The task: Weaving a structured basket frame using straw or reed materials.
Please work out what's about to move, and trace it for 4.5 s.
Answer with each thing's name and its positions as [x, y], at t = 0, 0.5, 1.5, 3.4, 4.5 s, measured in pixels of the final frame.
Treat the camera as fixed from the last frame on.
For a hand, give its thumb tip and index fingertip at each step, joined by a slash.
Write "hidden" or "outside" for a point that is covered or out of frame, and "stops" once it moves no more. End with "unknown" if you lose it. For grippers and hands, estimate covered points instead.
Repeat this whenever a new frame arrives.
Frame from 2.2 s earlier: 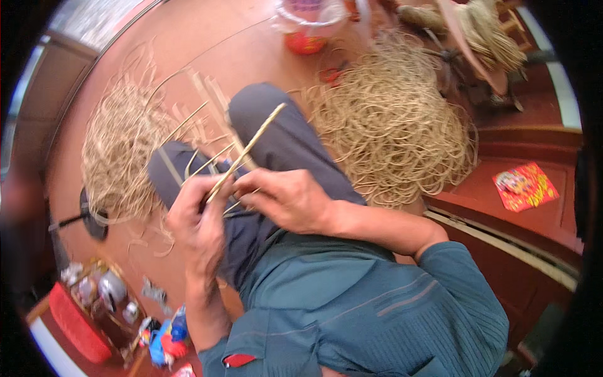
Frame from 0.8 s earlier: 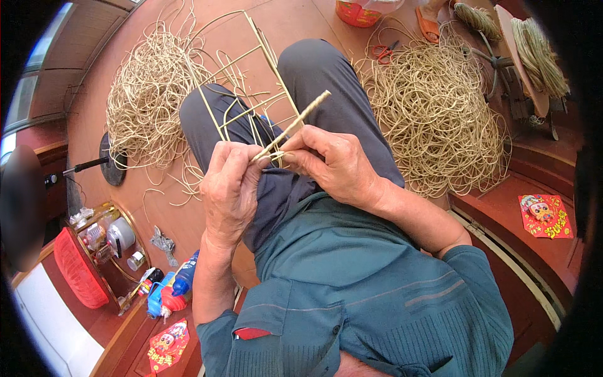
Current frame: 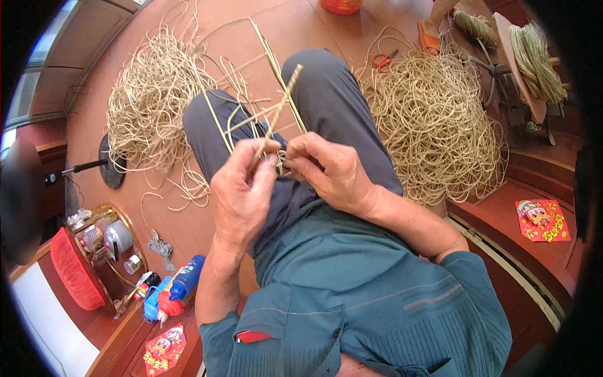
twisted straw cord: [269, 137] [287, 143] [274, 162] [280, 150] [283, 164]
left hand: [271, 159]/[272, 154] [276, 165]/[276, 155] [241, 176]/[248, 168] [248, 143]/[253, 134] [257, 163]/[262, 153]
right hand: [293, 160]/[294, 154] [292, 159]/[293, 150] [303, 153]/[300, 154] unknown

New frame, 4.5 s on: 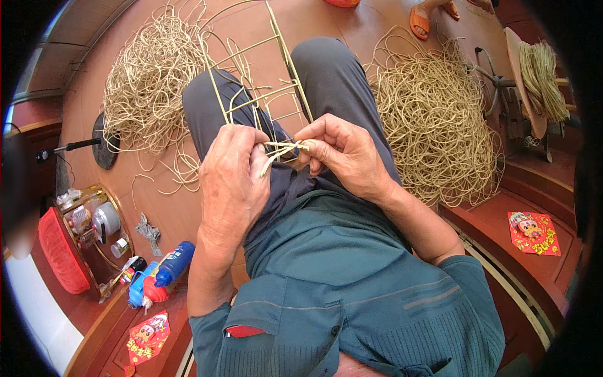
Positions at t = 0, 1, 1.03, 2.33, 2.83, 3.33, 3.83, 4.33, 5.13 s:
twisted straw cord: [283, 150] [289, 151] [289, 151] [281, 147] [276, 151] [265, 157] [278, 142] [281, 148] [289, 149]
left hand: [256, 146]/[261, 136] [280, 149]/[284, 144] [280, 149]/[284, 144] [279, 129]/[277, 131] [255, 146]/[264, 143] [281, 264]/[274, 268] [287, 148]/[250, 170] [280, 128]/[262, 156] [277, 148]/[267, 149]
right hand: [305, 142]/[298, 140] [302, 149]/[297, 151] [302, 149]/[298, 152] [289, 152]/[282, 146] [305, 142]/[298, 144] [303, 144]/[298, 145] [296, 153]/[296, 149] [291, 155]/[292, 148] [300, 151]/[290, 145]

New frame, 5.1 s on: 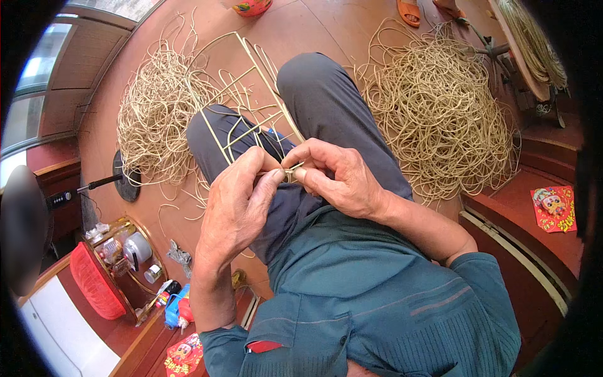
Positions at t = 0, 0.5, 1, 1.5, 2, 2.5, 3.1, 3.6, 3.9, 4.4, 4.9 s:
twisted straw cord: [289, 172] [276, 169] [276, 174] [281, 166] [295, 182] [290, 186] [294, 169] [292, 192] stops
left hand: [277, 174]/[268, 177] [272, 173]/[268, 174] [279, 177]/[259, 138] [275, 185]/[286, 167] [277, 178]/[282, 164] [289, 188]/[292, 180] [281, 190]/[288, 163] [282, 195]/[283, 186] [281, 194]/[283, 188] [278, 192]/[279, 187] [283, 192]/[277, 193]
right hand: [301, 173]/[291, 167] [290, 175]/[287, 167] [292, 163]/[289, 167] [296, 175]/[298, 179] [306, 180]/[304, 183] [305, 185]/[302, 184] [302, 177]/[303, 186] [303, 196]/[305, 188] [306, 195]/[303, 193] stops

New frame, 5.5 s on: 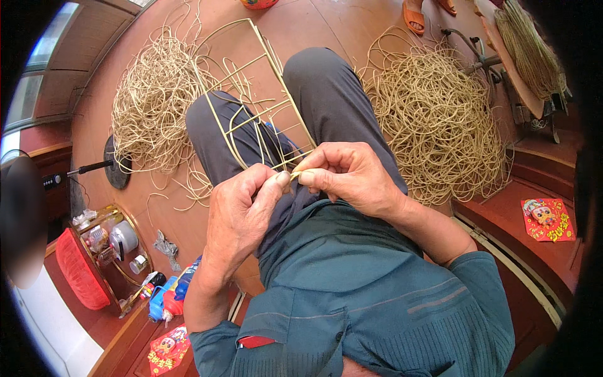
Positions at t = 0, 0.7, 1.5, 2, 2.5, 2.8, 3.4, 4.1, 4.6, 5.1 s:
twisted straw cord: [293, 176] [294, 170] [294, 165] [293, 166] [294, 165] [295, 165] [293, 168] [293, 168] [301, 168] [291, 161]
left hand: [280, 176]/[279, 190] [285, 170]/[283, 169] [284, 173]/[280, 167] [280, 176]/[285, 168] [283, 176]/[283, 169] [285, 174]/[284, 167] [281, 174]/[277, 169] [278, 173]/[275, 170] [270, 179]/[282, 165] [278, 163]/[282, 159]
right hand: [304, 178]/[298, 177] [304, 171]/[297, 171] [300, 165]/[297, 167] [299, 165]/[296, 169] [302, 163]/[296, 167] [302, 164]/[298, 169] [290, 177]/[288, 170] [295, 177]/[293, 173] [305, 176]/[300, 169] [296, 166]/[301, 160]

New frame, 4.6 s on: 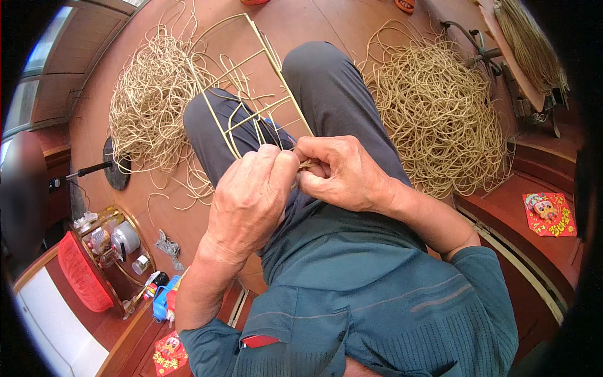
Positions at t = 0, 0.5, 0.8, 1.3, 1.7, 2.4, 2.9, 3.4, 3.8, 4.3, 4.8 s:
twisted straw cord: [303, 165] [293, 158] [296, 148] [288, 157] [289, 154] [281, 165] [276, 171] [278, 163] [283, 171] [284, 179] [290, 183]
left hand: [272, 176]/[284, 162] [280, 161]/[284, 156] [286, 147]/[292, 150] [277, 148]/[279, 145] [276, 159]/[282, 177] [270, 176]/[268, 171] [270, 176]/[267, 175] [270, 176]/[267, 173] [275, 178]/[275, 171] [271, 183]/[275, 167] [279, 195]/[287, 186]
right hand: [307, 173]/[303, 166] [299, 164]/[303, 157] [305, 155]/[309, 146] [300, 162]/[300, 155] [306, 154]/[304, 156] [297, 158]/[299, 167] [292, 165]/[300, 169] [290, 163]/[291, 169] [295, 175]/[296, 176] [299, 182]/[295, 184] [299, 194]/[296, 187]

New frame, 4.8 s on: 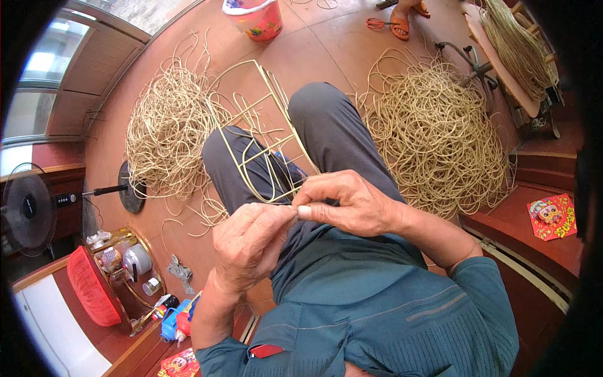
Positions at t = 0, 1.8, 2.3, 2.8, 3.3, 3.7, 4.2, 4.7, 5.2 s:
twisted straw cord: [296, 209] [305, 226] [304, 223] [303, 218] [308, 208] [307, 210] [305, 211] stops
left hand: [287, 220]/[293, 211] [295, 233]/[296, 216] [298, 229]/[298, 221] [297, 222]/[296, 214] [296, 220]/[292, 212] [295, 215]/[288, 211] [291, 206]/[287, 216] [303, 207]/[299, 211] [302, 207]/[296, 209]
right hand: [304, 218]/[301, 213] [313, 224]/[312, 230] [309, 223]/[305, 222] [311, 221]/[308, 214] [319, 209]/[314, 210] [319, 211]/[314, 210] [317, 214]/[312, 214] [315, 216]/[308, 214] [315, 217]/[306, 211]

